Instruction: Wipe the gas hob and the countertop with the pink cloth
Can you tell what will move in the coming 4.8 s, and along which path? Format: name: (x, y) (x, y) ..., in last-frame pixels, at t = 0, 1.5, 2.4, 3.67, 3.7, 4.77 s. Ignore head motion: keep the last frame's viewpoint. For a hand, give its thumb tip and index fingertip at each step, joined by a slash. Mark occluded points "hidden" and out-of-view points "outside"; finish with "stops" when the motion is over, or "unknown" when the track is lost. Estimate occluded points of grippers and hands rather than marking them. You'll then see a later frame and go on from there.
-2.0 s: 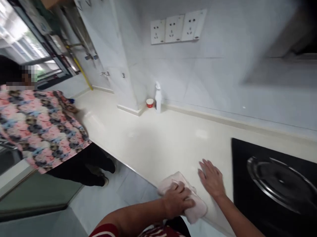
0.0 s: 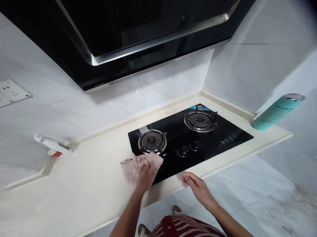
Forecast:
pink cloth: hidden (160, 183) (186, 178) (177, 155) (176, 155) (176, 144)
right hand: (185, 177)/(181, 178) (160, 199)/(158, 190) (184, 175)/(184, 169) (175, 150)/(175, 145) (173, 148)/(174, 144) (174, 146)/(172, 140)

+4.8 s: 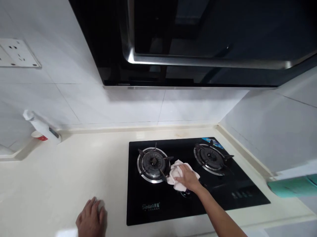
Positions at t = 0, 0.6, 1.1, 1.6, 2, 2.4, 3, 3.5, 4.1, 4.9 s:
pink cloth: (181, 176) (175, 145) (173, 151) (164, 147) (185, 144) (187, 163) (183, 171) (198, 170) (225, 187) (236, 161)
left hand: (101, 211)/(102, 203) (129, 204)/(128, 193) (146, 202)/(147, 194) (145, 201)/(146, 193) (146, 200)/(146, 192) (147, 199)/(146, 192) (146, 197)/(144, 191) (145, 198)/(143, 191) (146, 196)/(144, 190) (159, 187)/(152, 186)
right hand: (178, 177)/(177, 168) (172, 141)/(175, 140) (172, 150)/(171, 144) (163, 147)/(160, 141) (183, 142)/(183, 138) (187, 169)/(181, 160) (184, 176)/(179, 168) (197, 172)/(195, 167) (231, 192)/(223, 181) (235, 158)/(234, 152)

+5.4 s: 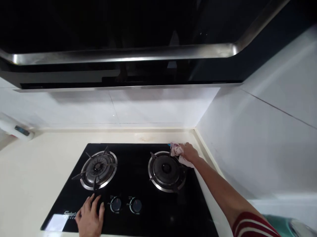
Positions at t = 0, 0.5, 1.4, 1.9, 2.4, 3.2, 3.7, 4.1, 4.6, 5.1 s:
pink cloth: (182, 154) (160, 146) (159, 149) (164, 148) (150, 145) (172, 150) (166, 148) (191, 159) (182, 152) (164, 146)
left hand: (100, 204)/(100, 197) (100, 205)/(99, 199) (140, 169)/(143, 161) (146, 161)/(149, 153) (145, 159)/(144, 145) (144, 164)/(146, 158) (144, 163)/(145, 157) (144, 163)/(145, 157) (144, 164)/(143, 156) (145, 164)/(143, 155)
right hand: (181, 153)/(180, 148) (161, 148)/(158, 143) (157, 151)/(151, 148) (161, 147)/(158, 147) (142, 149)/(142, 149) (169, 149)/(165, 148) (163, 149)/(161, 146) (182, 159)/(181, 154) (177, 149)/(174, 147) (160, 145)/(158, 143)

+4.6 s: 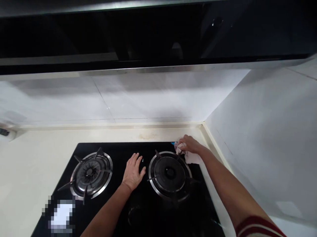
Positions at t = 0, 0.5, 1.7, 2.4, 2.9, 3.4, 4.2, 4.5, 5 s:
pink cloth: (187, 151) (166, 144) (168, 142) (171, 144) (173, 144) (155, 144) (195, 151) (201, 159) (216, 185)
right hand: (181, 148)/(178, 145) (161, 144)/(159, 141) (156, 143)/(158, 143) (157, 144)/(157, 145) (160, 143)/(162, 144) (144, 148)/(145, 149) (181, 150)/(181, 149) (184, 156)/(185, 157) (197, 178)/(196, 178)

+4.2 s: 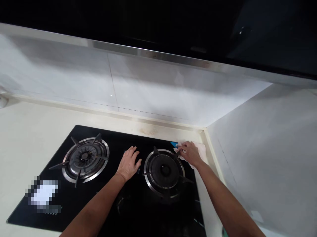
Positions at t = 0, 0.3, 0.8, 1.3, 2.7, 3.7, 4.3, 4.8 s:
pink cloth: (192, 153) (197, 162) (207, 189) (193, 219) (111, 168) (123, 157) (131, 152) (139, 147)
left hand: (140, 159)/(140, 152) (140, 157)/(140, 152) (140, 157)/(139, 150) (141, 157)/(141, 150) (118, 160)/(118, 152) (132, 149)/(127, 138) (142, 144)/(145, 138) (150, 144)/(157, 143)
right hand: (178, 150)/(178, 150) (181, 157)/(181, 157) (190, 180)/(189, 179) (173, 202)/(172, 195) (192, 230)/(187, 219) (190, 225)/(191, 219) stops

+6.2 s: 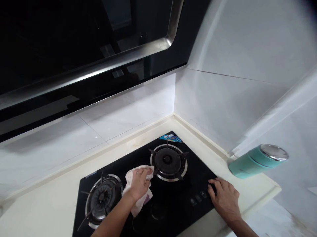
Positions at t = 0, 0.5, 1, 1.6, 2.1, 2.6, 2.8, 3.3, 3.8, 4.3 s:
pink cloth: (138, 188) (136, 176) (142, 159) (141, 184) (141, 192) (150, 192) (153, 191) (154, 191) (159, 190) (167, 198)
left hand: (146, 180)/(151, 172) (140, 163)/(138, 156) (147, 150)/(149, 144) (148, 174)/(153, 166) (151, 187)/(156, 177) (164, 189)/(171, 183) (169, 190)/(176, 183) (143, 201)/(142, 189) (159, 193)/(160, 184) (166, 202)/(169, 191)
right hand: (211, 186)/(210, 182) (211, 186)/(210, 183) (210, 185)/(210, 182) (210, 185)/(210, 181) (210, 185)/(209, 181) (210, 185)/(209, 181) (212, 186)/(211, 182) (148, 197)/(144, 192) (166, 189)/(161, 183) (176, 196)/(171, 191)

